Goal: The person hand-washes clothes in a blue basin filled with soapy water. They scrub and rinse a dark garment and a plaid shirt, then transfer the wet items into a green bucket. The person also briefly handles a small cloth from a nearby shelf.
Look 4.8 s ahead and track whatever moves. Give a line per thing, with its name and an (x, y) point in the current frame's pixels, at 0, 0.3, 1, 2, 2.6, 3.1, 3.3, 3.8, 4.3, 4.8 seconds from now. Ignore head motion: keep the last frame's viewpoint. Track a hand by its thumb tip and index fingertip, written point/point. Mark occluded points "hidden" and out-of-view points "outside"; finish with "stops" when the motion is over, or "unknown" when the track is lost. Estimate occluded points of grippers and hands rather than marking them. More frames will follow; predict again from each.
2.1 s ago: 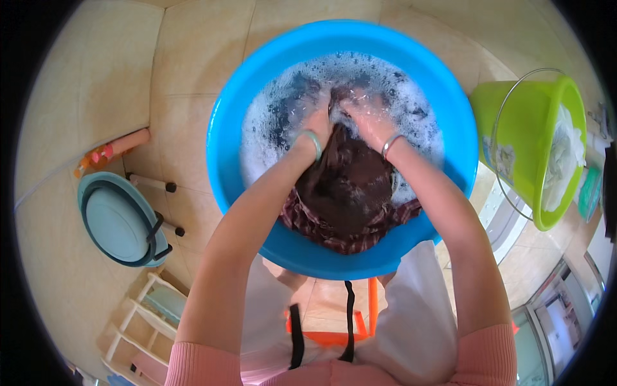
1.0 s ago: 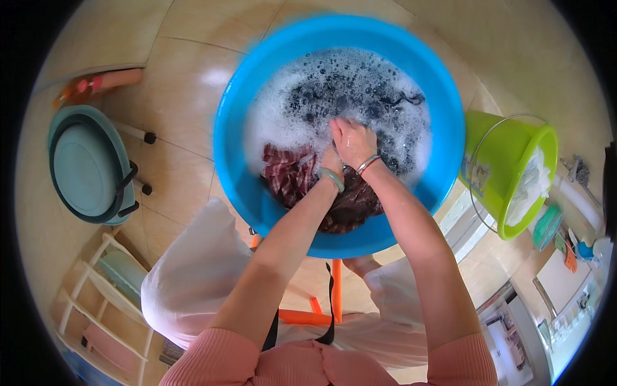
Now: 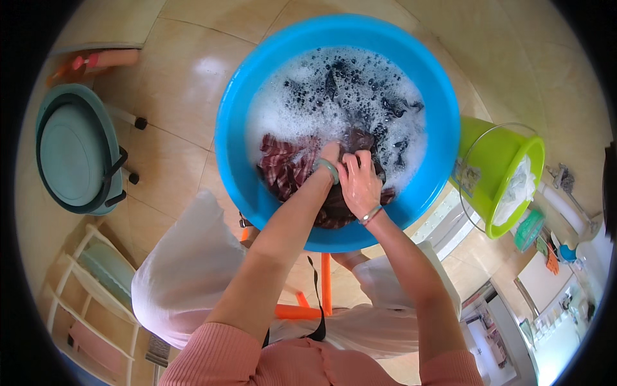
dark brown garment with white drawstring: (345, 188) (347, 187) (351, 188) (338, 182) (344, 190) (353, 182) (346, 186) (349, 184) (356, 162) (442, 211)
left hand: (343, 141)/(350, 142) (337, 131)/(343, 134) (335, 146)/(334, 143) (347, 136)/(355, 137) (341, 134)/(349, 137) (337, 131)/(347, 134) (338, 132)/(347, 134) (337, 133)/(346, 135) (343, 132)/(323, 132) (479, 164)/(442, 125)
right hand: (343, 162)/(349, 156) (349, 103)/(351, 98) (353, 105)/(354, 104) (340, 157)/(348, 160) (345, 137)/(352, 140) (350, 97)/(353, 102) (341, 121)/(347, 123) (345, 105)/(351, 108) (404, 133)/(399, 129) (487, 236)/(469, 194)

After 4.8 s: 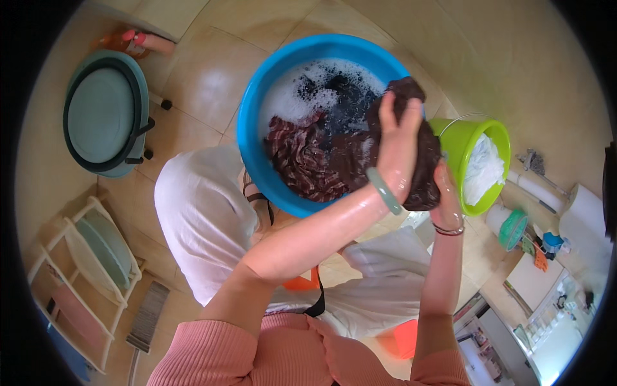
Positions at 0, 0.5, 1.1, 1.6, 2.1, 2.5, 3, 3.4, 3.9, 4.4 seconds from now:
dark brown garment with white drawstring: (400, 150) (364, 136) (341, 163) (336, 161) (327, 169) (331, 189) (372, 192) (377, 191) (348, 187) (343, 192)
left hand: (412, 103)/(394, 95) (338, 144)/(339, 154) (339, 154)/(354, 160) (324, 145)/(343, 149) (321, 159)/(329, 165) (334, 165)/(344, 169) (360, 155)/(379, 159) (375, 180)/(377, 181) (346, 165)/(346, 154) (358, 156)/(365, 169)
right hand: (439, 163)/(422, 143) (396, 137)/(392, 126) (365, 181)/(355, 175) (376, 175)/(347, 167) (335, 173)/(346, 156) (346, 207)/(339, 182) (409, 170)/(383, 151) (399, 128)/(388, 123) (368, 137)/(388, 123) (418, 153)/(389, 135)

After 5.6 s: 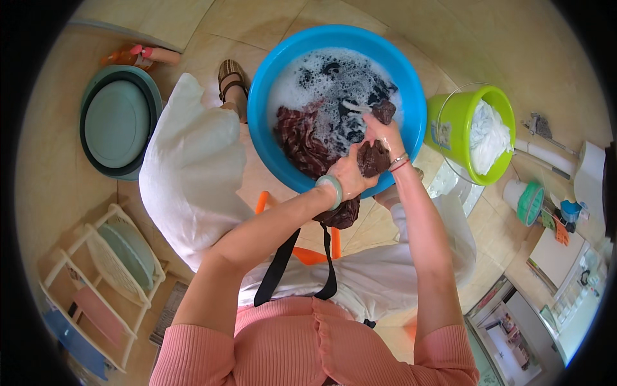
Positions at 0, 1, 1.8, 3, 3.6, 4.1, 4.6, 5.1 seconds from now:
dark brown garment with white drawstring: (368, 161) (352, 174) (391, 200) (368, 168) (378, 111) (391, 73) (418, 111) (360, 114)
left hand: (380, 177)/(359, 147) (361, 138)/(374, 148) (418, 146)/(437, 171) (405, 163)/(387, 143) (377, 69)/(406, 92) (423, 97)/(398, 64) (428, 157)/(423, 87) (375, 85)/(360, 90)
right hand: (366, 114)/(369, 126) (370, 160)/(371, 153) (460, 129)/(445, 108) (391, 96)/(387, 110) (382, 203)/(395, 156) (455, 113)/(435, 95) (416, 119)/(401, 102) (397, 143)/(412, 117)

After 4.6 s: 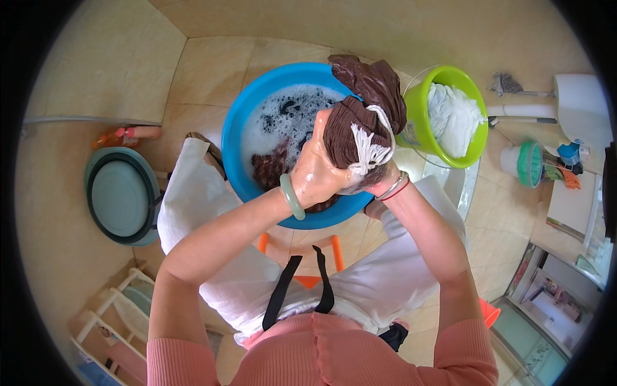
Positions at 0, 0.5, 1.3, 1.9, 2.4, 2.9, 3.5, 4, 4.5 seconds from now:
dark brown garment with white drawstring: (362, 124) (314, 144) (452, 115) stops
maroon plaid shirt: (278, 174) (278, 174) (278, 174) (307, 179) (294, 183) (292, 169) (325, 150) (296, 103) (292, 120)
black garment: (304, 116) (304, 116) (304, 116) (304, 116) (316, 140) (311, 158) (315, 191) stops
left hand: (369, 167)/(345, 104) (315, 115)/(312, 121) (446, 126)/(439, 98) (300, 197)/(303, 171) (293, 203)/(294, 198) (288, 199)/(285, 199) (280, 146)/(283, 148) (307, 143)/(304, 120) (298, 130)/(300, 120)
right hand: (359, 133)/(339, 123) (338, 164)/(351, 133) (455, 134)/(466, 124) (335, 132)/(333, 104) (316, 161)/(312, 150) (322, 182)/(318, 173) (341, 166)/(335, 157) (332, 133)/(343, 113) (331, 139)/(335, 129)

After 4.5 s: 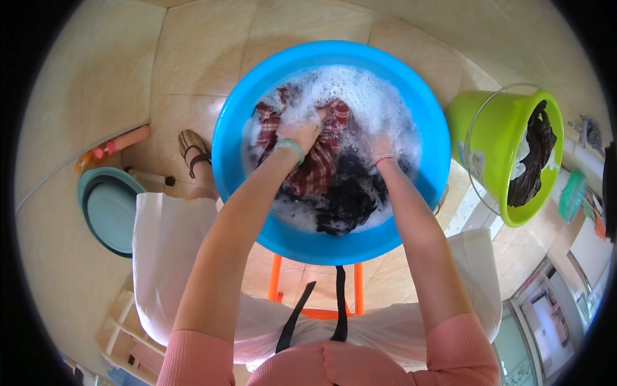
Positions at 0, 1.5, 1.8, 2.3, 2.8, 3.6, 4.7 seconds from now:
maroon plaid shirt: (307, 145) (306, 133) (307, 130) (311, 134) (313, 132) (312, 144) (296, 213)
left hand: (319, 130)/(322, 114) (311, 124)/(324, 120) (333, 125)/(350, 126) (324, 140)/(339, 140) (321, 124)/(326, 122) (332, 157)/(347, 154) (328, 181)/(327, 166)
right hand: (362, 136)/(368, 121) (362, 128)/(371, 117) (313, 179)/(323, 172) (339, 144)/(343, 148) (367, 128)/(374, 123) (348, 154)/(348, 157) (355, 199)/(357, 181)

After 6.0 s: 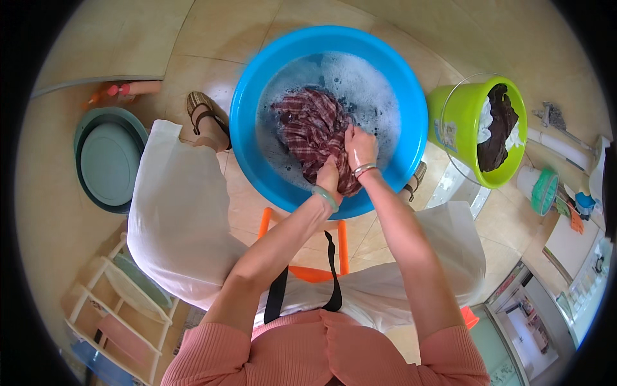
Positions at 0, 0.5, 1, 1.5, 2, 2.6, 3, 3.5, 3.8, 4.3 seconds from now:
maroon plaid shirt: (318, 133) (316, 134) (321, 136) (330, 139) (335, 141) (337, 147) (338, 149) (340, 153) (336, 150) (334, 150)
left hand: (330, 155)/(344, 151) (332, 158)/(344, 156) (355, 167)/(356, 168) (315, 123)/(315, 117) (327, 112)/(328, 109) (333, 141)/(344, 143) (328, 147)/(339, 149) (331, 156)/(342, 155) (319, 146)/(334, 146) (372, 169)/(367, 158)
right hand: (347, 126)/(351, 137) (349, 135)/(350, 146) (368, 134)/(376, 136) (337, 154)/(344, 147) (352, 147)/(361, 147) (334, 134)/(338, 142) (331, 143)/(335, 151) (345, 132)/(348, 144) (311, 171)/(316, 174) (370, 145)/(361, 127)

